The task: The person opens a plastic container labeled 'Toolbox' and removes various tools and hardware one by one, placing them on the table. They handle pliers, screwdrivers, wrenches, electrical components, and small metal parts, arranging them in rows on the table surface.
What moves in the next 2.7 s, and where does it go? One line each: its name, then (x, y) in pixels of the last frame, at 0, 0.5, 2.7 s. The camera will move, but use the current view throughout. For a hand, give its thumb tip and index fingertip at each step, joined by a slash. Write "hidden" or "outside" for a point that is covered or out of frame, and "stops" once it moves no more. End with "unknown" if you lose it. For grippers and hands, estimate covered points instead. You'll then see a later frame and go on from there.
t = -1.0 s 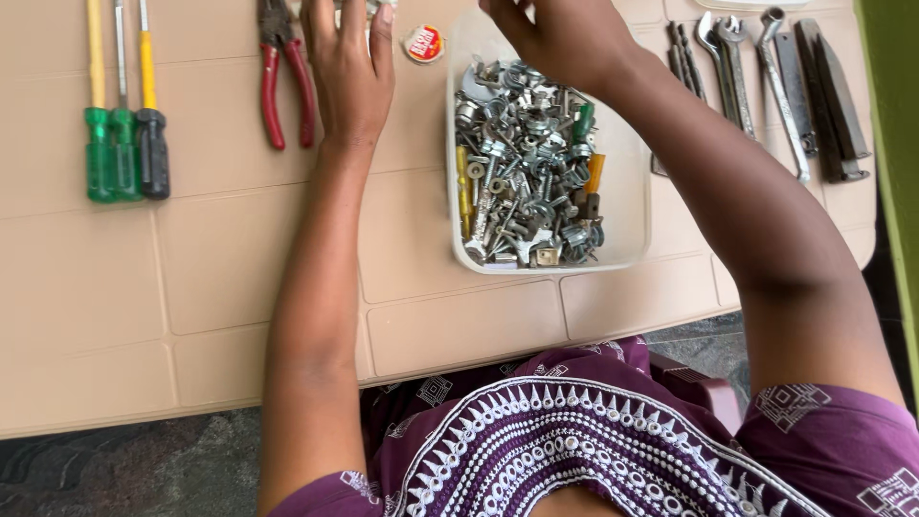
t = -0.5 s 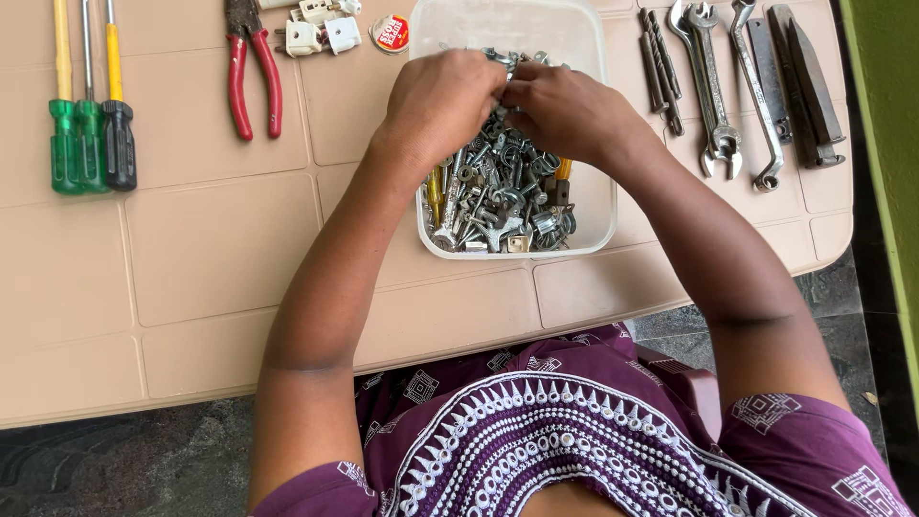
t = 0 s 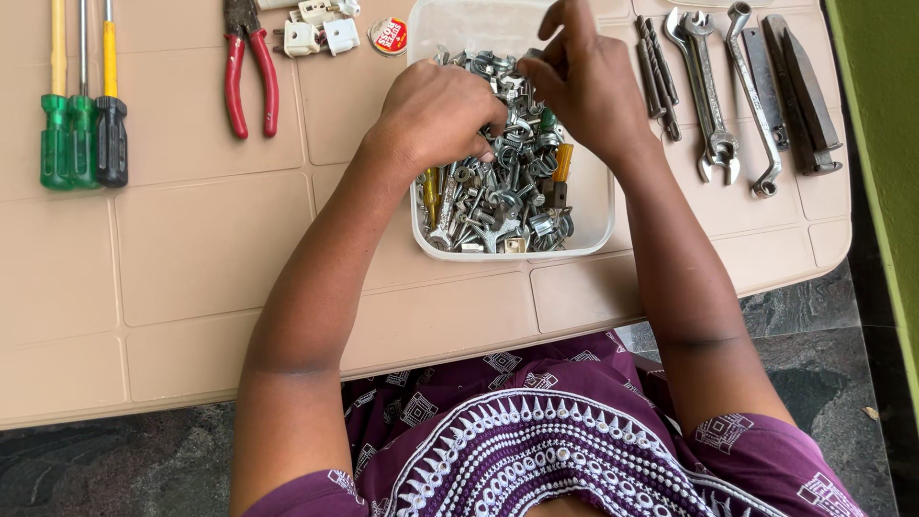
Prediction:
small silver metal fasteners: hidden (516, 103) (619, 27)
left hand: (489, 161)/(493, 134) (514, 88)/(498, 92) (503, 89)/(505, 78)
right hand: (528, 63)/(551, 43) (528, 97)/(522, 89) unknown

